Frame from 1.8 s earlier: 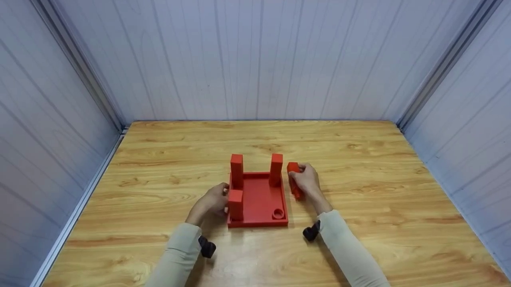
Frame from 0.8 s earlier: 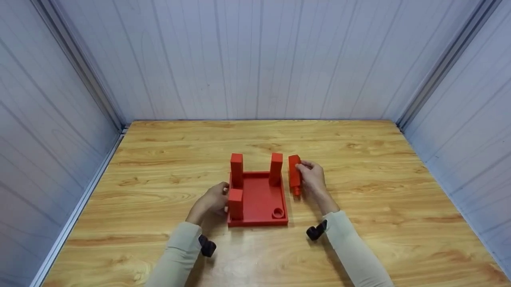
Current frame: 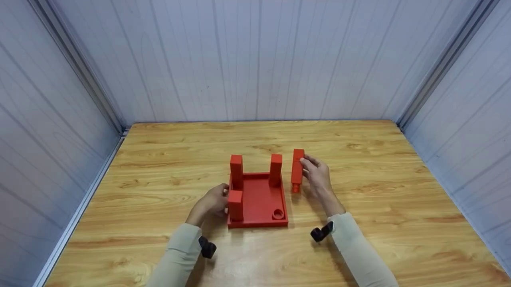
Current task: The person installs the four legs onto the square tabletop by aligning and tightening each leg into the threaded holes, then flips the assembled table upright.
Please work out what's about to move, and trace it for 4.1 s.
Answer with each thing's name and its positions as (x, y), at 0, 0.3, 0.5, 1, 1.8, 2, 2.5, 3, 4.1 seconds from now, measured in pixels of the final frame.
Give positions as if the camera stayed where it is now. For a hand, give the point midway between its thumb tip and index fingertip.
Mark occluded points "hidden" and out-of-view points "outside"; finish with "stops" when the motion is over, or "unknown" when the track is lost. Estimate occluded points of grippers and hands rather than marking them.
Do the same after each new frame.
red threaded table leg: (297, 170) (298, 167) (298, 166) (295, 168) (289, 179) (287, 181) (283, 187) (280, 195) (279, 202)
right hand: (299, 156) (300, 153) (300, 151) (298, 154) (290, 165) (288, 168) (286, 174) (282, 183) (283, 192)

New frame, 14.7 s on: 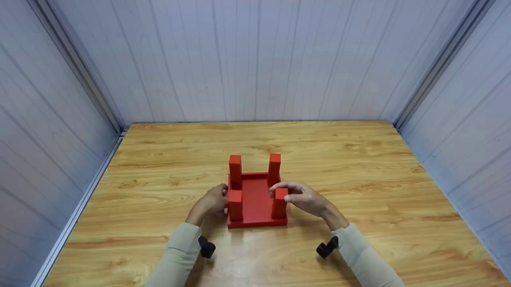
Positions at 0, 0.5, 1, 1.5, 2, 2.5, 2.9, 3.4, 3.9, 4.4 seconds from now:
red square tabletop with attached legs: (256, 199) (256, 199) (256, 199) (257, 198) (258, 194) (260, 185) (262, 177) (266, 165) stops
red threaded table leg: (279, 203) (280, 203) (280, 203) (280, 203) (282, 204) (285, 203) (286, 205) (285, 201) (282, 190) (280, 187)
left hand: (230, 194) (230, 194) (228, 194) (231, 195) (231, 185) (231, 175) (232, 168) (235, 163) (236, 164) (234, 167)
right hand: (276, 193) (281, 177) (279, 188) (276, 191) (279, 182) (282, 175) (285, 169) (291, 162) stops

